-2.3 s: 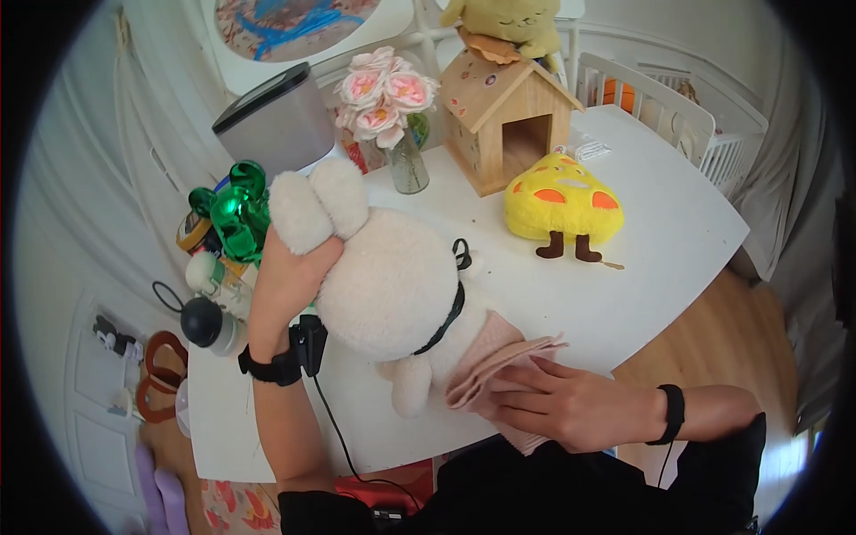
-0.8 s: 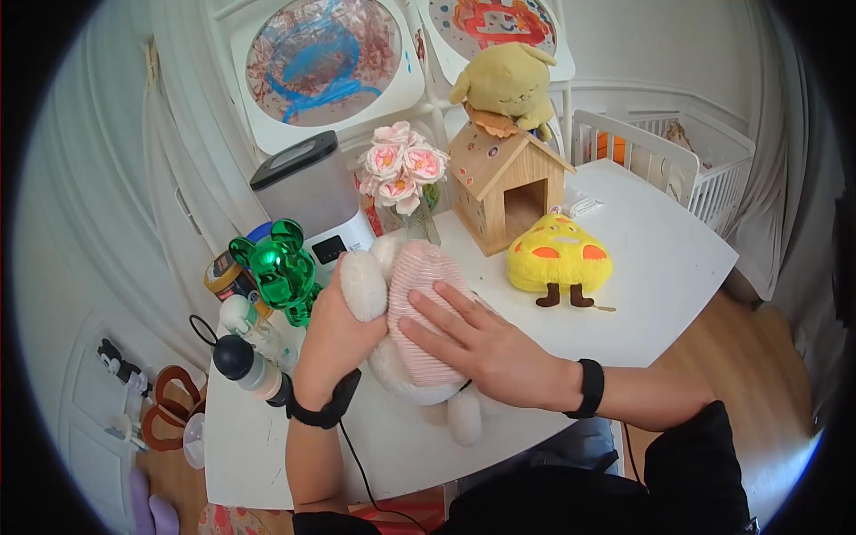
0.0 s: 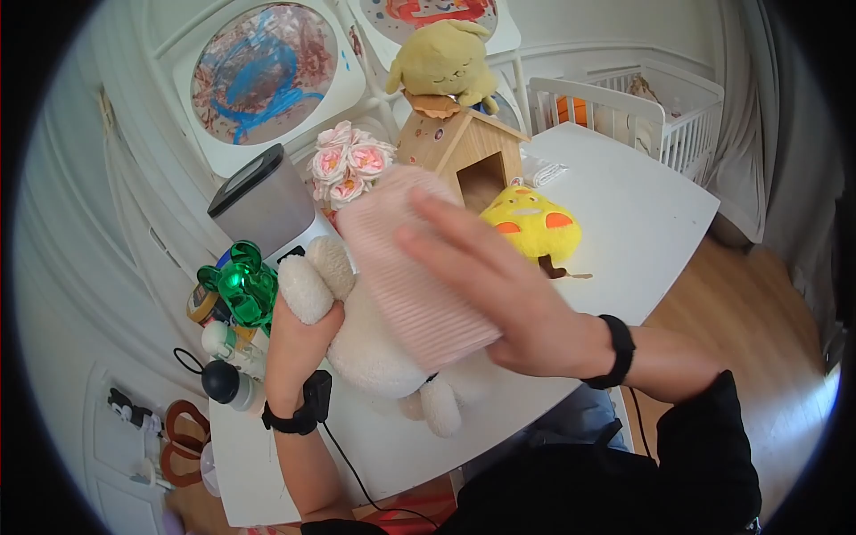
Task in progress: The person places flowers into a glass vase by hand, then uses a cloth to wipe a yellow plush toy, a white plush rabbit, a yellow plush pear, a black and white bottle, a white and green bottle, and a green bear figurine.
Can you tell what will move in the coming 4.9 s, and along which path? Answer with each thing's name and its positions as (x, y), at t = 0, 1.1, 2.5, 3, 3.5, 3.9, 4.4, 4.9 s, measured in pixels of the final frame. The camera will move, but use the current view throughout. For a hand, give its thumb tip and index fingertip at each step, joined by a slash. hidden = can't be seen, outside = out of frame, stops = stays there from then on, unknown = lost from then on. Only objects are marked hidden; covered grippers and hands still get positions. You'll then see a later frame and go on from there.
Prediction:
white plush rabbit: (374, 341) (379, 342) (387, 358) (370, 321) (366, 348) (382, 336) (375, 353) (395, 333)
pink ribbed cloth: (417, 267) (500, 240) (330, 288) (437, 385) (377, 301) (487, 360) (384, 287) (509, 282)
left hand: (342, 303)/(322, 271) (290, 342)/(258, 277) (342, 334)/(322, 276) (324, 333)/(321, 291) (323, 334)/(320, 306) (316, 314)/(313, 289) (341, 320)/(341, 287) (345, 318)/(350, 287)
right hand: (471, 304)/(413, 235) (530, 268)/(505, 228) (383, 352)/(308, 336) (476, 399)/(436, 402) (428, 342)/(363, 319) (516, 380)/(481, 375) (441, 316)/(377, 272) (534, 285)/(500, 259)

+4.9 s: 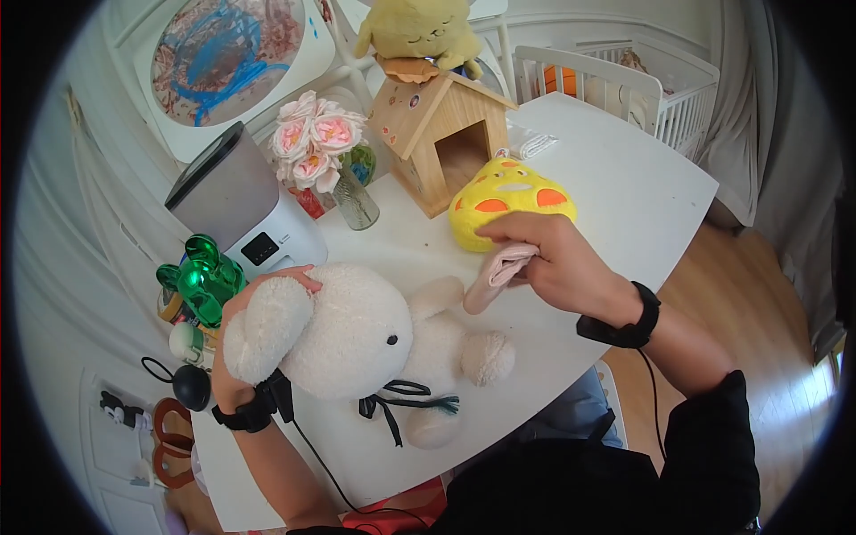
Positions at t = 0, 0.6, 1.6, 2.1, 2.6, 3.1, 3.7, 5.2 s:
white plush rabbit: (364, 341) (357, 337) (339, 328) (303, 299) (317, 347) (243, 331) (513, 212) (508, 62)
pink ribbed cloth: (498, 274) (517, 339) (571, 300) (518, 341) (450, 335) (504, 319) (501, 358) (501, 358)
left hand: (303, 326)/(308, 288) (302, 336)/(290, 279) (292, 312)/(290, 270) (199, 262)/(234, 251) (241, 260)/(254, 245) (143, 321)/(156, 292) (333, 74)/(328, 61) (452, 191)/(424, 169)
right hand: (527, 277)/(487, 247) (550, 353)/(530, 327) (564, 358)/(530, 299) (528, 373)/(504, 357) (467, 396)/(399, 363) (546, 369)/(505, 346) (513, 384)/(571, 107) (505, 95)/(527, 62)

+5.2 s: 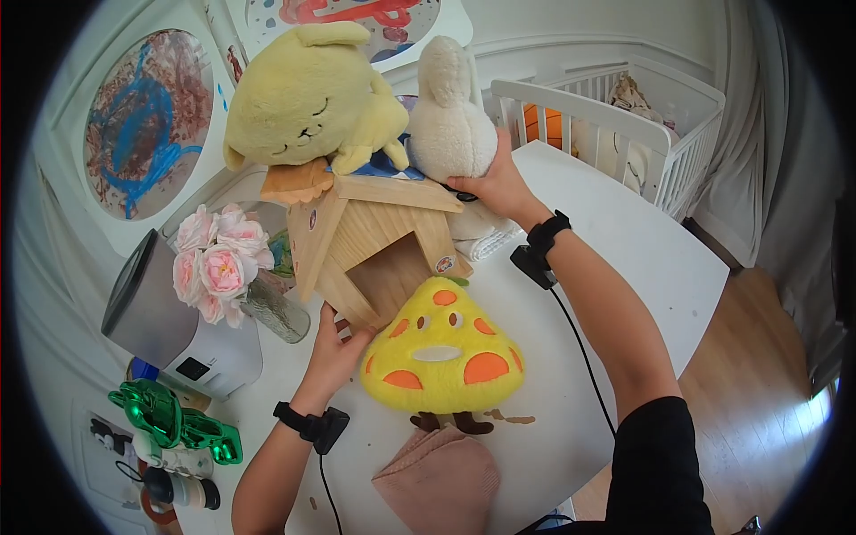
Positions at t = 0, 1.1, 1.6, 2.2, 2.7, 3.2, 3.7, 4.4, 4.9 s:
white plush rabbit: (452, 134) (458, 150) stops
pink ribbed cloth: (439, 481) (439, 481) (377, 481) (354, 531) outside (398, 495) (340, 517) (303, 505) (391, 521)
yellow plush pear: (441, 353) (441, 353) (426, 354) (302, 405) (296, 440) (301, 468) (343, 486) (356, 494) (348, 477)
left hand: (372, 330)/(344, 291) (402, 476)/(382, 416) (350, 507)/(330, 459) (266, 483)/(243, 418) (251, 458)/(221, 405) (262, 492)/(247, 445) (320, 508)/(338, 474) (346, 532)/(332, 477) outside/(303, 459)
right hand: (450, 182)/(485, 125) (466, 517)/(448, 478) (455, 416)/(454, 341) (338, 431)/(328, 418) (349, 528)/(316, 506) (422, 498)/(409, 482) outside/(323, 506) outside/(285, 514) outside

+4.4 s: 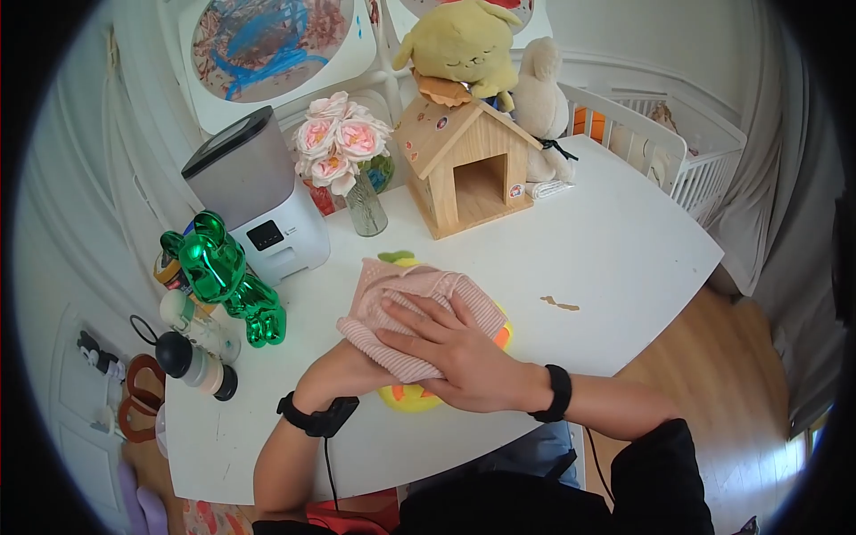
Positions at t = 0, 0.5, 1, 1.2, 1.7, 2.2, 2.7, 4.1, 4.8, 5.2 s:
pink ribbed cloth: (412, 314) (557, 232) (425, 323) (445, 353) (574, 284) (420, 344) (444, 339) (530, 380) (478, 430) (500, 302)
yellow plush pear: (425, 354) (423, 332) (405, 373) (399, 353) (428, 373) (424, 400) (413, 407) (427, 357) (418, 359) (432, 368)
left hand: (421, 380)/(423, 315) (406, 387)/(397, 297) (398, 362)/(393, 274) (394, 373)/(396, 281) (411, 374)/(429, 312) (427, 377)/(445, 326) (428, 373)/(451, 306) (401, 341)/(407, 290) (363, 286)/(346, 295) (380, 339)/(371, 305)
right hand: (425, 375)/(384, 329) (580, 303)/(580, 265) (452, 389)/(397, 344) (487, 415)/(422, 389) (575, 340)/(574, 275) (479, 385)/(428, 341) (489, 396)/(443, 358) (568, 400)/(534, 392) (486, 464)/(448, 455) (524, 369)/(511, 315)

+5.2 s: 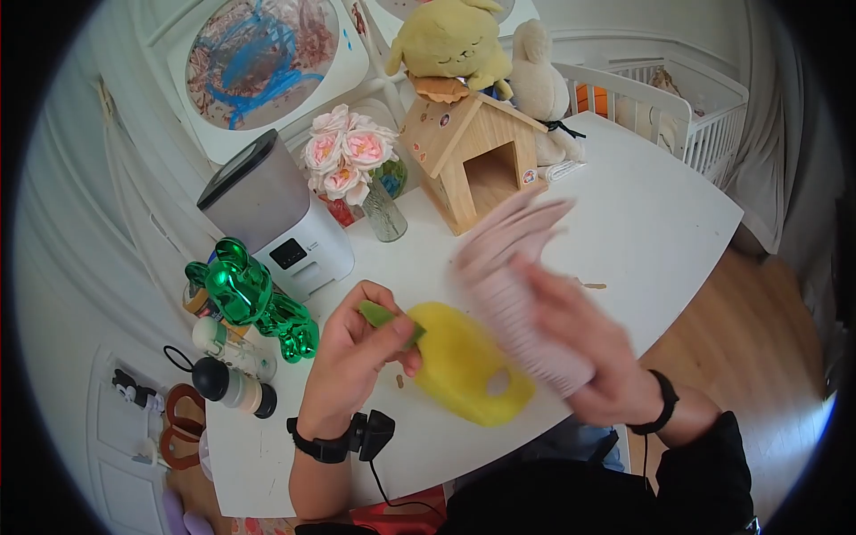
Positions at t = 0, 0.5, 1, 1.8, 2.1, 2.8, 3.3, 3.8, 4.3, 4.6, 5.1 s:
pink ribbed cloth: (519, 288) (478, 350) (557, 321) (526, 332) (418, 351) (466, 316) (494, 399) (462, 340) (516, 307) (485, 408) (525, 299)
yellow plush pear: (461, 361) (418, 330) (428, 348) (417, 348) (432, 409) (419, 375) (422, 366) (429, 383) (446, 377) (433, 377) (445, 382)
left hand: (406, 338)/(395, 306) (452, 353)/(430, 263) (420, 328)/(402, 292) (399, 322)/(395, 281) (408, 342)/(392, 311) (398, 325)/(410, 302) (363, 337)/(388, 314) (380, 336)/(403, 317) (382, 355)/(411, 332) (377, 356)/(406, 337) (375, 348)/(385, 321)
right hand: (551, 353)/(530, 299) (519, 413)/(472, 381) (585, 387)/(555, 355) (566, 362)/(533, 353) (483, 401)/(426, 381) (508, 373)/(459, 348) (536, 397)/(501, 383) (522, 373)/(467, 354) (549, 354)/(514, 320) (541, 433)/(485, 438) (570, 362)/(529, 326)

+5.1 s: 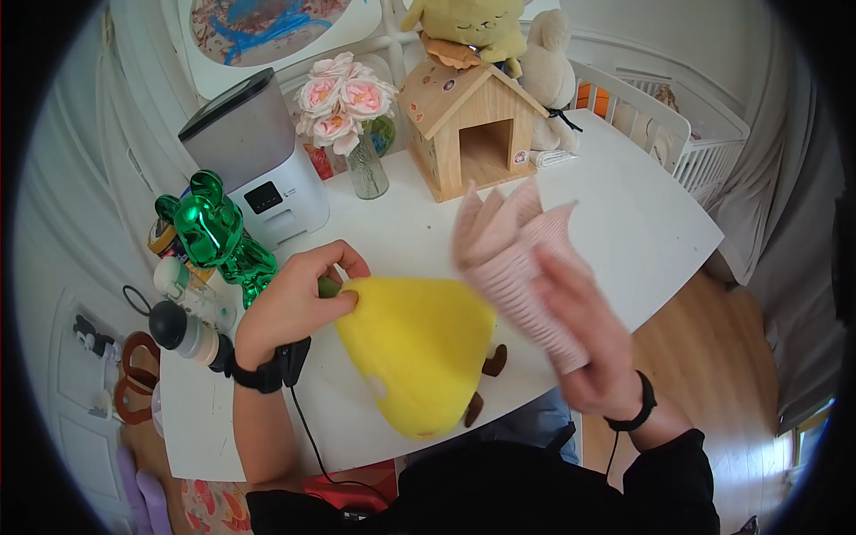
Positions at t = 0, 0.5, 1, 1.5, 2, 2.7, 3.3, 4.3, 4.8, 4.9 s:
pink ribbed cloth: (519, 267) (496, 281) (504, 344) (420, 286) (463, 248) (491, 239) (485, 398) (587, 307) stops
yellow plush pear: (417, 348) (469, 335) (386, 296) (360, 304) (407, 317) (429, 329) (403, 288) (516, 167) (523, 165) (525, 164)
left hand: (347, 303)/(361, 276) (430, 336)/(442, 269) (374, 262)/(357, 234) (345, 246)/(345, 222) (375, 271)/(370, 251) (370, 296)/(368, 293) (349, 239)/(348, 225) (500, 126)/(500, 102) (514, 137)/(508, 85) (512, 136)/(507, 86)
right hand: (554, 340)/(525, 294) (516, 337)/(485, 278) (546, 357)/(498, 332) (463, 341)/(405, 326) (506, 299)/(468, 256) (528, 285)/(501, 244) (510, 419)/(484, 418) (594, 305)/(582, 291) stops

